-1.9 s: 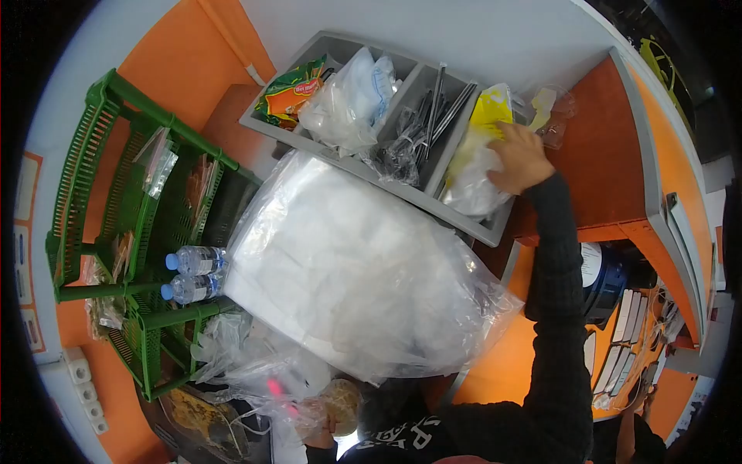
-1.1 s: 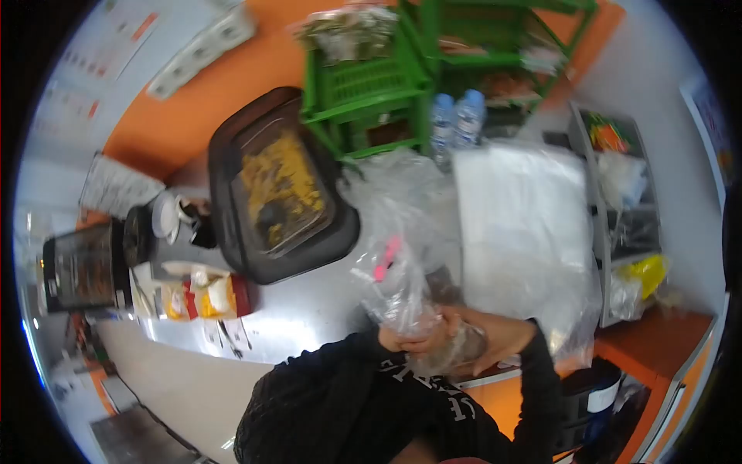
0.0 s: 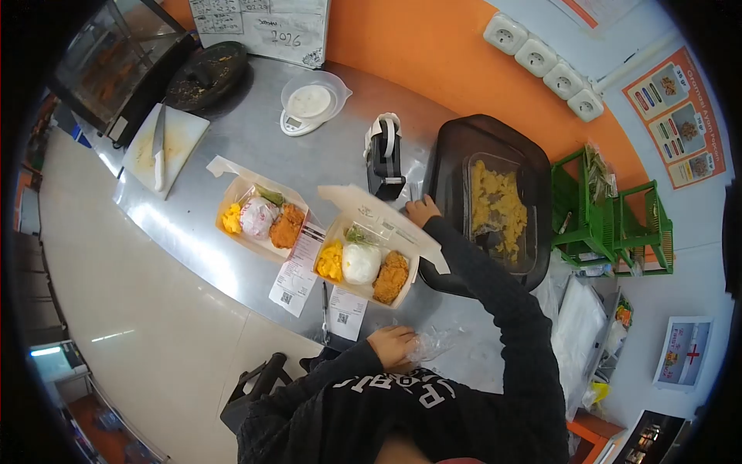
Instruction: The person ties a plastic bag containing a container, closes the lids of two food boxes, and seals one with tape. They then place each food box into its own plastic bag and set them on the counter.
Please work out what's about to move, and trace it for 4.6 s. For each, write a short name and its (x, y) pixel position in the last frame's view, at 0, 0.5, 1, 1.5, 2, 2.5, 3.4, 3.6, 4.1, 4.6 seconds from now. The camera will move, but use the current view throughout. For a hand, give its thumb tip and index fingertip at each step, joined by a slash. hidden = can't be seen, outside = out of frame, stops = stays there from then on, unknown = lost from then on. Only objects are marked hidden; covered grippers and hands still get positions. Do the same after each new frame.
round container in a clear plastic bag: (415, 350) (426, 345) (421, 343) (416, 328) (440, 340) (419, 326) (429, 324) stops
white plastic spoon: (414, 193) (426, 195) (426, 195) (418, 218) (463, 350) (426, 355) (426, 355) hidden hidden hidden
left hand: (411, 358)/(418, 343) (413, 353)/(427, 345) (415, 355)/(430, 345) (421, 349)/(431, 341) (432, 330)/(435, 323) (426, 342)/(429, 335) (415, 334)/(420, 329) (407, 335)/(417, 332) stops
right hand: (403, 221)/(404, 217) (401, 263)/(394, 246) (423, 229)/(425, 215) (410, 234)/(412, 234) (455, 340)/(459, 336) (510, 347)/(506, 343) (468, 333)/(465, 331) (452, 327)/(456, 325) (431, 334)/(437, 330) (433, 332)/(438, 327)

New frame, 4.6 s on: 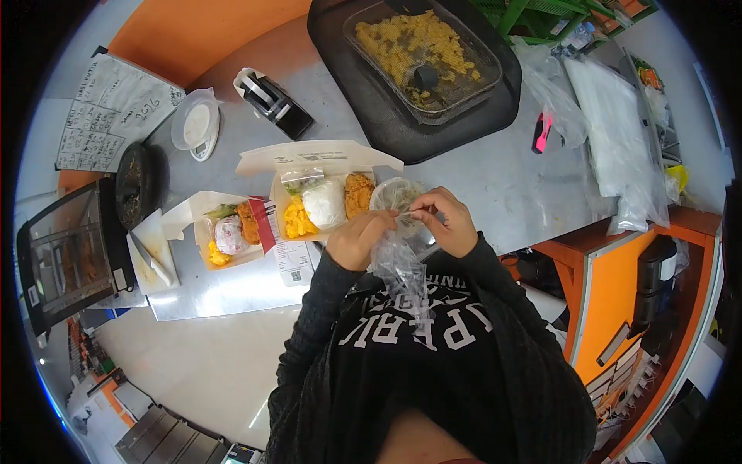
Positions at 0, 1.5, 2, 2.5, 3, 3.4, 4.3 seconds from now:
left hand: (383, 233)/(389, 223) (390, 215)/(383, 207) (386, 227)/(387, 215) (385, 223)/(392, 218) (384, 233)/(387, 215) (382, 213)/(379, 187) (379, 209)/(379, 193)
right hand: (417, 215)/(417, 206) (394, 244)/(382, 242) (425, 201)/(424, 196) (436, 196)/(434, 196) (435, 204)/(434, 204) (395, 236)/(390, 228) (386, 235)/(380, 226)

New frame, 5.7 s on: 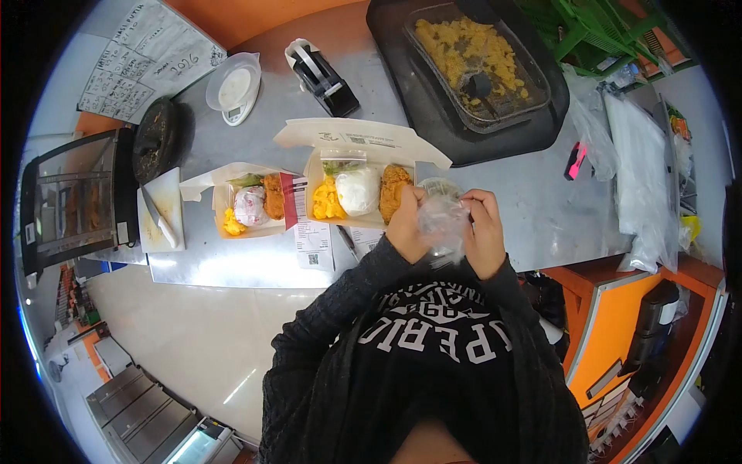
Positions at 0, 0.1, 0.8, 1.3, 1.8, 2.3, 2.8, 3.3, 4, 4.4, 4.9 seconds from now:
round container in a clear plastic bag: (441, 205) (441, 205) (440, 208) (441, 229) (238, 130) (255, 144) stops
red food box: (361, 186) (361, 186) (361, 186) (361, 187) (410, 215) (439, 214) (457, 198) (455, 196) (449, 195) (455, 193) (457, 210)
left hand: (440, 220)/(428, 201) (442, 224)/(438, 197) (407, 220)/(407, 198) (315, 205)/(306, 181) (373, 224)/(369, 197) (374, 176)/(356, 150) (395, 131)/(418, 128) (408, 140)/(392, 117) (414, 188)/(415, 173) (418, 183)/(410, 166) (398, 214)/(395, 196)
right hand: (459, 218)/(460, 209) (458, 220)/(459, 211) (468, 244)/(473, 230) (458, 205)/(449, 182) (233, 149)/(236, 120) (533, 151)/(522, 102) (509, 193)/(505, 166) (494, 161)/(517, 138) (439, 190)/(431, 172) (518, 155)/(528, 136) (504, 213)/(512, 196)

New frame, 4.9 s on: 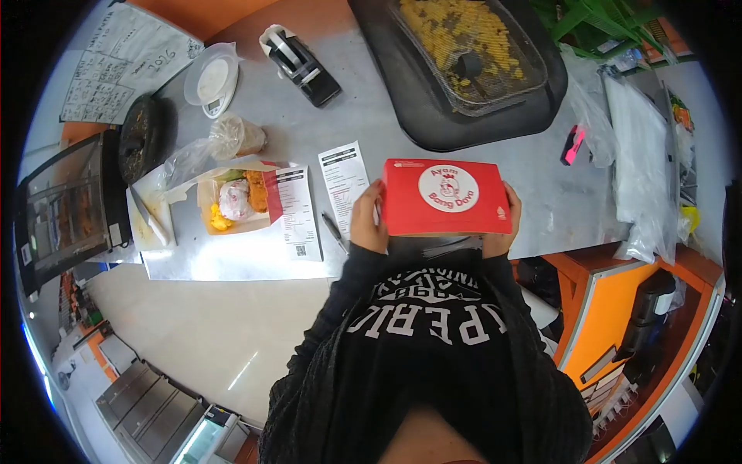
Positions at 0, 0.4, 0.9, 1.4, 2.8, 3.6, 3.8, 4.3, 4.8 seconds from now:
left hand: (384, 204)/(379, 185) (395, 216)/(385, 188) (398, 217)/(385, 195) (428, 234)/(395, 179) (440, 232)/(449, 203) (435, 229)/(438, 215) (434, 230)/(434, 218) (441, 233)/(445, 210) (446, 231)/(445, 211)
right hand: (495, 203)/(504, 184) (506, 203)/(507, 183) (503, 214)/(497, 192) (479, 226)/(501, 187) (470, 225)/(459, 213) (303, 68)/(302, 72) (320, 80)/(318, 80) (347, 89)/(350, 91) (463, 227)/(459, 233)

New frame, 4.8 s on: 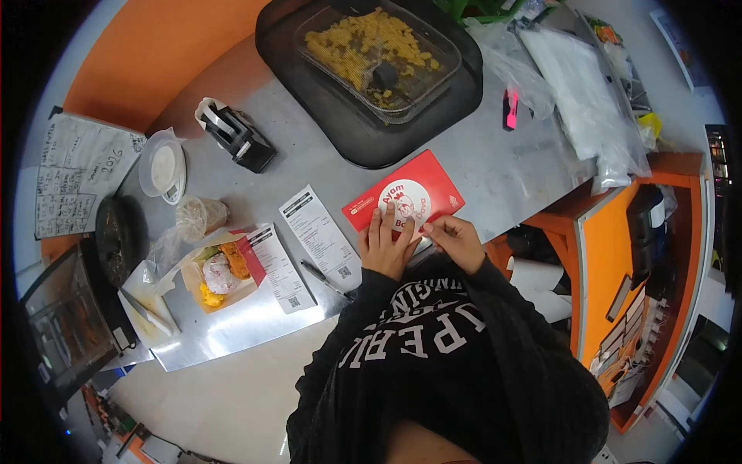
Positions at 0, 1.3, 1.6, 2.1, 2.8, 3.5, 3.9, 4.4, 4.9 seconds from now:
red food box: (403, 200) (396, 208) (408, 194) (428, 170) stops
cream food box: (221, 271) (221, 271) (221, 271) (221, 271) (222, 275) (220, 273) (214, 275) (214, 276) (208, 278)
left hand: (416, 237)/(408, 220) (305, 249)/(287, 233) (178, 306)/(163, 314) (167, 292)/(163, 288) (209, 299)/(210, 288) (187, 286)/(196, 285) (191, 289)/(200, 284) (208, 292)/(182, 279) (224, 307)/(190, 276)
right hand: (428, 228)/(427, 235) (392, 256)/(385, 226) unknown

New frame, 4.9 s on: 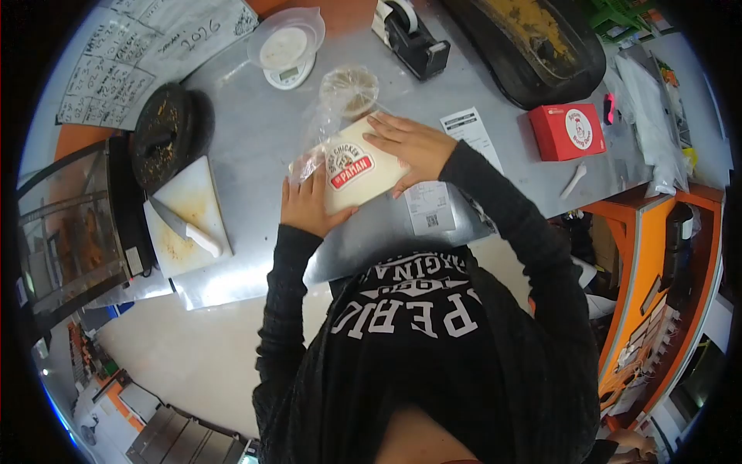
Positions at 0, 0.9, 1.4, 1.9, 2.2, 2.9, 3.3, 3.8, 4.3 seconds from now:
cream food box: (348, 165) (343, 164) (360, 176) (358, 163) (360, 165) (348, 164) stops
left hand: (350, 211)/(320, 157) (330, 191)/(336, 156) (329, 178)/(327, 155) (343, 197)/(342, 162) (349, 203)/(352, 179) (354, 202)/(341, 183) (364, 198)/(351, 173) (379, 192)/(376, 166) (359, 203)/(344, 183)
right hand: (398, 187)/(365, 135) (383, 169)/(355, 156) (376, 144)/(345, 142) (387, 164)/(358, 151) (394, 176)/(371, 157) (434, 60)/(441, 46) (425, 36)/(427, 43) (449, 51)/(445, 52) (445, 81)/(445, 73)

